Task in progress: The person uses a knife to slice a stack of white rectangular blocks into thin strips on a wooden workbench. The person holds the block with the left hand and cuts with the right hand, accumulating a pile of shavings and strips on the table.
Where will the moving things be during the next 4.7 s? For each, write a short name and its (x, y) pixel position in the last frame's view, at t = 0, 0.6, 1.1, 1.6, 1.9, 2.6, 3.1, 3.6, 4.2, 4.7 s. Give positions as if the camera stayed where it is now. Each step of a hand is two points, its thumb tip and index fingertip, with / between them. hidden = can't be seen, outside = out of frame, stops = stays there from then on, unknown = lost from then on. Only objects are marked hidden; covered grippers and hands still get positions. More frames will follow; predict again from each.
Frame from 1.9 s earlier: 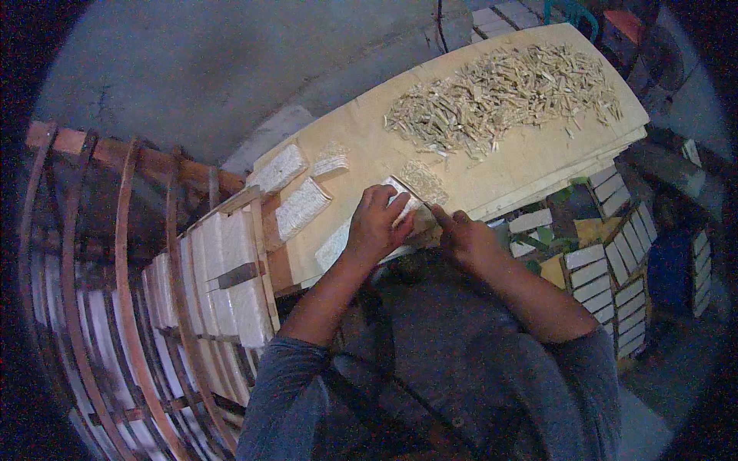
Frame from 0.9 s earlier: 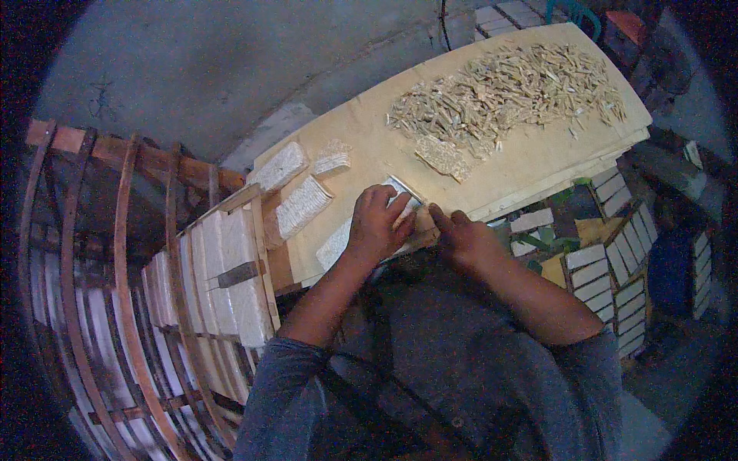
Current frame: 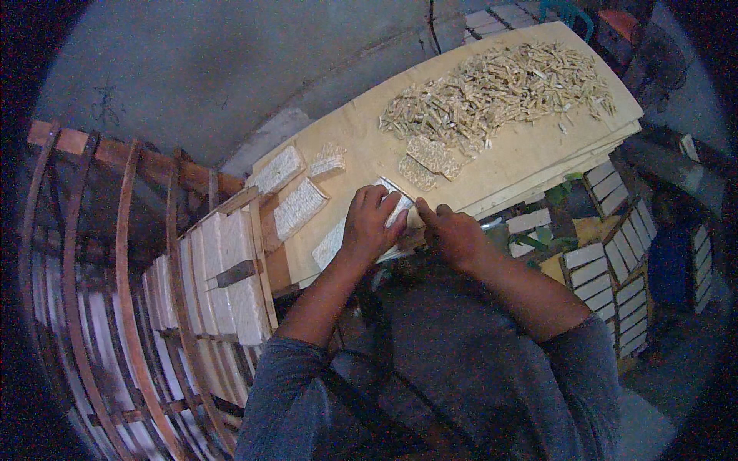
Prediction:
kitchen knife: (402, 192) (407, 198) (418, 180) (412, 197) (407, 190) (409, 197) (408, 192) (404, 194) stops
right hand: (431, 236)/(422, 202) (438, 246)/(425, 207) (446, 225)/(435, 188) (444, 245)/(430, 205) (440, 235)/(425, 196) (444, 245)/(428, 205) (441, 234)/(428, 197) (436, 235)/(421, 201) (438, 245)/(422, 206) (439, 243)/(423, 206)

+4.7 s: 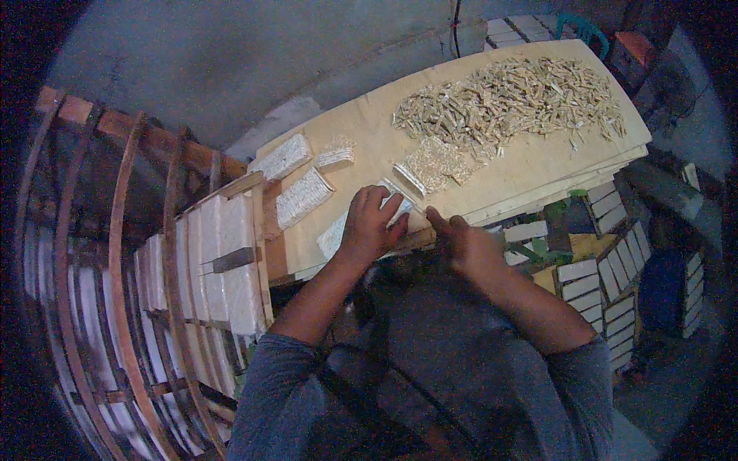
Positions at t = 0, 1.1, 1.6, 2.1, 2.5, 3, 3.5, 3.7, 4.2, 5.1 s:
kitchen knife: (412, 201) (407, 200) (410, 207) (416, 187) (412, 201) (408, 198) (417, 182) (411, 199) (405, 193) (403, 192)
left hand: (403, 219)/(399, 198) (402, 220)/(399, 201) (401, 221)/(397, 202) (394, 224)/(380, 198) (401, 222)/(397, 197) stops
right hand: (444, 247)/(432, 208) (438, 247)/(426, 208) (441, 258)/(428, 216) (443, 227)/(436, 197) (446, 245)/(434, 207) (440, 242)/(426, 205) (443, 216)/(436, 186) (445, 237)/(434, 204) (433, 234)/(421, 199) (430, 232)/(419, 200)

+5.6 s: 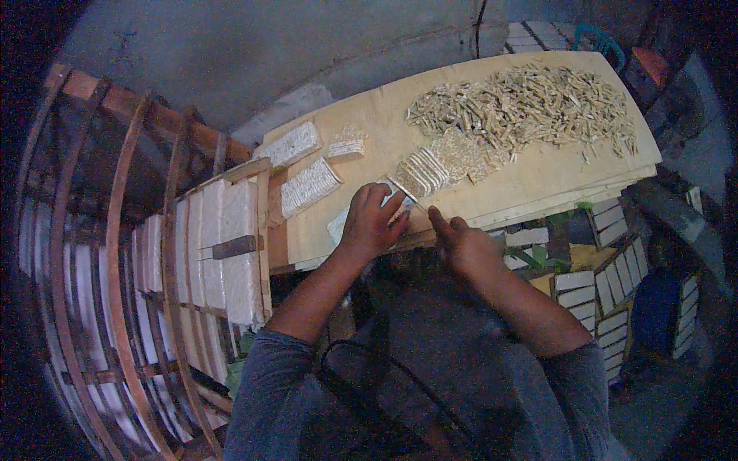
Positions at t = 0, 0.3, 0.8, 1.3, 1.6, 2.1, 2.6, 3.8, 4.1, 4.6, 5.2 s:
kitchen knife: (412, 199) (408, 188) (410, 199) (412, 201) (406, 197) (410, 203) (402, 194) (399, 196) (417, 209) (411, 174) (419, 201)
left hand: (402, 217)/(401, 195) (401, 215)/(400, 194) (401, 218)/(400, 199) (400, 217)/(397, 197) (401, 217)/(397, 198) (398, 220)/(396, 200) (398, 220)/(395, 200) (393, 222)/(392, 200) (397, 221)/(388, 194) (400, 221)/(375, 186) (407, 220)/(407, 199)
right hand: (443, 244)/(430, 207) (434, 229)/(424, 199) (440, 245)/(428, 208) (444, 246)/(433, 210) (436, 241)/(423, 206) (444, 248)/(432, 212) (431, 235)/(420, 204) (427, 236)/(414, 203) (453, 253)/(441, 221) (441, 213)/(437, 183) (453, 243)/(438, 205)

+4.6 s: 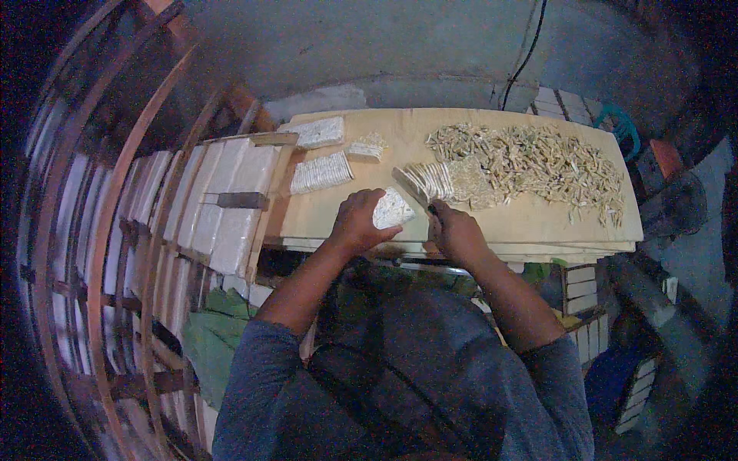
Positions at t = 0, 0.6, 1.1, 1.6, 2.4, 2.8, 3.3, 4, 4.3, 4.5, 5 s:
kitchen knife: (415, 191) (417, 215) (409, 206) (413, 214) (411, 215) (404, 208) (410, 218) (411, 216) (410, 221) (407, 215) (412, 226)
left hand: (394, 229)/(382, 192) (400, 229)/(406, 211) (404, 226)/(406, 214) (398, 228)/(404, 212) (399, 228)/(402, 214) (396, 228)/(399, 213) stops
right hand: (432, 233)/(435, 206) (436, 260)/(432, 223) (434, 254)/(427, 220) (436, 261)/(427, 223) (432, 259)/(423, 224) (429, 252)/(419, 219) (433, 260)/(426, 228) (430, 255)/(427, 225) (433, 261)/(426, 228) (426, 255)/(420, 224) (436, 263)/(429, 231)

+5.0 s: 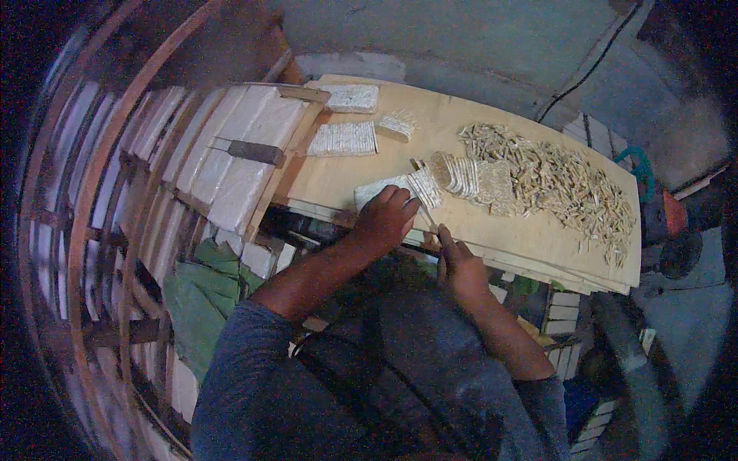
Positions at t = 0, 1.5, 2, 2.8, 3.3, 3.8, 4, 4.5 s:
kitchen knife: (428, 216) (436, 175) (430, 208) (424, 202) (420, 209) (423, 204) (419, 212) (419, 196)
left hand: (410, 220)/(415, 204) (411, 222)/(403, 182) (411, 221)/(416, 200) (408, 217)/(408, 201) stops
right hand: (443, 259)/(444, 225) (463, 221)/(466, 197) (444, 260)/(447, 221) (437, 252)/(436, 216) (440, 266)/(434, 221) (435, 254)/(436, 217) (435, 266)/(434, 225) (433, 248)/(433, 214)

